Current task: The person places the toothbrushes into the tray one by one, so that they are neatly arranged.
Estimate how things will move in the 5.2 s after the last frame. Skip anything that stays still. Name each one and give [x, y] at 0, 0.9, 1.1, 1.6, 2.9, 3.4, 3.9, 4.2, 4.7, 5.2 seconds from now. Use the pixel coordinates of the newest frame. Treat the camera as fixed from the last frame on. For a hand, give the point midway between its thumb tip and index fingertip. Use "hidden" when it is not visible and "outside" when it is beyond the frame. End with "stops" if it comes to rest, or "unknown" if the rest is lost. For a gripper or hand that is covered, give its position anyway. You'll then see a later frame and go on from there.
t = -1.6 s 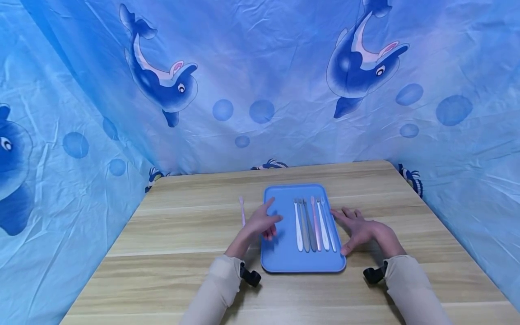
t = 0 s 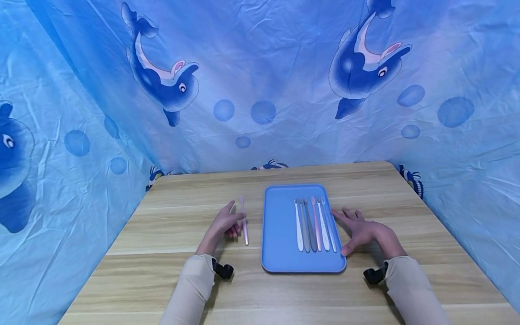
left hand: [234, 210] [238, 217] stops

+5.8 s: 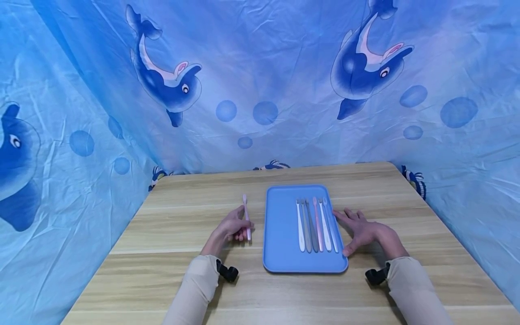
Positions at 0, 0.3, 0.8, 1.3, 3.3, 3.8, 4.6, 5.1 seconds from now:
pink toothbrush: [247, 218] [247, 216] [248, 214] [250, 211] [276, 224] [278, 221] [288, 222] [295, 226]
left hand: [243, 217] [243, 215] [245, 213] [247, 210] [272, 223] [276, 220] [286, 221] [293, 226]

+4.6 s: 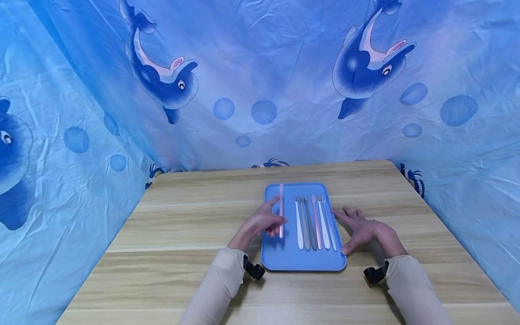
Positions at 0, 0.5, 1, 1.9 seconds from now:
pink toothbrush: [281, 211] [288, 215] [291, 219] [290, 222]
left hand: [280, 210] [286, 215] [290, 219] [288, 220]

